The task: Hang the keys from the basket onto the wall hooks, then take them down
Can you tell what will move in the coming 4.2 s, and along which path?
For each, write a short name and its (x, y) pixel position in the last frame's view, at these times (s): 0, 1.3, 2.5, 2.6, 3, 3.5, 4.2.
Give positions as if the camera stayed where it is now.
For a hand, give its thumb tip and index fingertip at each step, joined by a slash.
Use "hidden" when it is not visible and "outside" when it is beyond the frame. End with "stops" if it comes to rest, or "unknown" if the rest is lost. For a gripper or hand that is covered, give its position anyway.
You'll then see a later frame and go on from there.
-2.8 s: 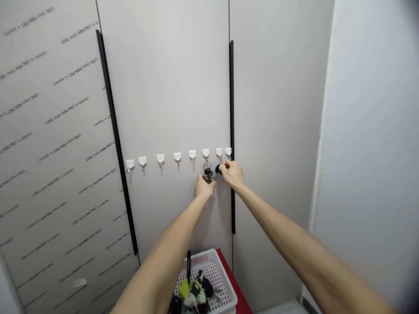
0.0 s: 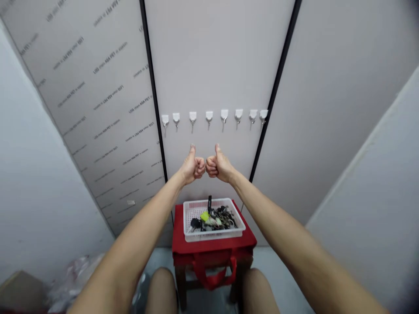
bunch of wide black-headed keys: (196, 224) (197, 222) (196, 206) (196, 205) (172, 160) (164, 131) (167, 137)
left hand: (189, 145)/(199, 166) (195, 224)/(197, 219) (193, 204)/(194, 204) (192, 202)/(193, 203) (168, 153)/(166, 152) (160, 127)/(161, 125) (196, 208)/(199, 206)
right hand: (220, 144)/(215, 163) (213, 206)/(213, 215) (202, 203)/(196, 202) (202, 202)/(195, 201) (173, 155)/(171, 158) unknown

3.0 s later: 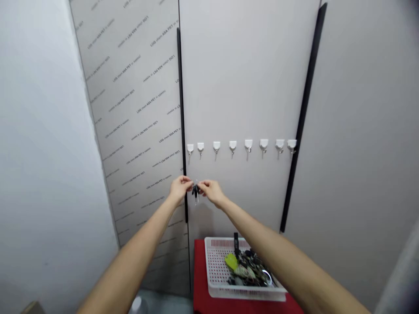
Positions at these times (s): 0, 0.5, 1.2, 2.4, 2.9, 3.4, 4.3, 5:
bunch of wide black-headed keys: (196, 190) (189, 161) (189, 165) stops
black keys on a silver carabiner: hidden hidden hidden hidden (244, 234) (229, 230) (203, 173) (201, 175)
left hand: (194, 184)/(191, 182) (186, 157)/(187, 155) (222, 251)/(225, 248) (244, 275)/(248, 271) (250, 248)/(246, 231) (233, 232)/(232, 227) (205, 158)/(205, 164) (217, 215)/(215, 206)

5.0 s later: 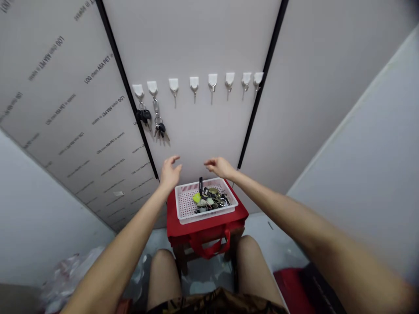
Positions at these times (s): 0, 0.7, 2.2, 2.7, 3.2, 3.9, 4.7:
bunch of brass keys: hidden hidden (203, 175) (192, 167) (177, 123) stops
left hand: (180, 165)/(179, 157) (210, 196)/(212, 192) unknown
right hand: (207, 167)/(203, 165) (223, 203)/(223, 199) (237, 168)/(238, 164) (209, 157)/(209, 163) (175, 95)/(174, 102) (210, 172)/(207, 172) (225, 195)/(222, 197)

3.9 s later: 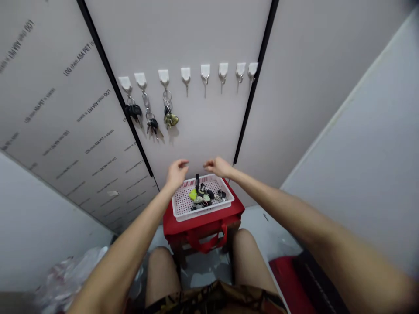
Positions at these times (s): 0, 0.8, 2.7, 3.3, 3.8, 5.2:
black key on a short keyring: hidden (212, 196) hidden (189, 109) stops
keychain with green charms and black strap: (197, 196) (197, 196) (197, 196) (197, 196) (186, 198) (204, 198)
left hand: (186, 166)/(188, 161) (208, 198)/(209, 196) (181, 116)/(182, 105) (204, 194)/(200, 188) (184, 193)/(183, 184) (203, 96)/(204, 83)
right hand: (205, 168)/(202, 168) (221, 191)/(218, 192) unknown

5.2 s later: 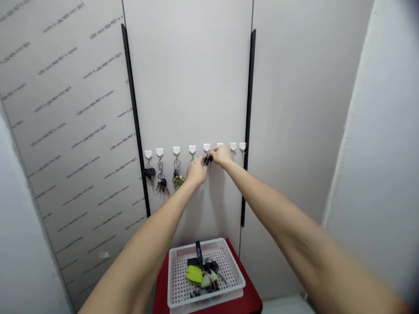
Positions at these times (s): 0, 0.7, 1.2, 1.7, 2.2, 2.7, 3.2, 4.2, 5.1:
keychain with green charms and black strap: (199, 275) (199, 275) (198, 282) (201, 269) (200, 264) (218, 247) (230, 206) (225, 198) (220, 198)
black key on a silver clip: hidden hidden hidden hidden hidden (215, 268) (215, 268) (215, 268) (207, 277)
left hand: (204, 168)/(205, 159) (202, 276)/(205, 271) (192, 281)/(196, 269) (200, 269)/(202, 256) (199, 246)/(197, 251) (209, 234)/(206, 225) (228, 187)/(230, 189) (223, 183)/(226, 186) (201, 273)/(202, 271)
right hand: (211, 154)/(209, 156) (212, 266)/(208, 264) (205, 273)/(205, 277) (204, 252)/(204, 253) (207, 255)/(208, 255) (215, 219)/(218, 221) (228, 167)/(227, 168) (219, 162)/(219, 162) (212, 267)/(207, 267)

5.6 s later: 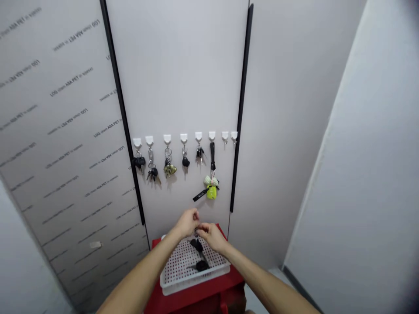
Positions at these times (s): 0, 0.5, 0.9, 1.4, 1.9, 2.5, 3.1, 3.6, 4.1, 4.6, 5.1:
black keys on a silver carabiner: (153, 173) (153, 173) (153, 173) (153, 173) (153, 173) (153, 173) (153, 173) (153, 173) (153, 173) (153, 173) (150, 164)
black key on a silver clip: (197, 244) (228, 166) (226, 164) stops
round black-headed keys on a ring: (202, 265) (202, 265) (202, 265) (200, 265) (198, 239) (231, 175) (236, 153) stops
left hand: (197, 225)/(200, 222) (227, 176)/(228, 165) (219, 188)/(221, 179) (192, 272)/(195, 268) (190, 243)/(189, 244) (228, 184)/(229, 173) (221, 178)/(222, 169) (183, 217)/(177, 200) (176, 173)/(157, 140) (151, 179)/(141, 167) (147, 171)/(145, 164)
right hand: (197, 233)/(193, 235) (229, 151)/(227, 157) unknown

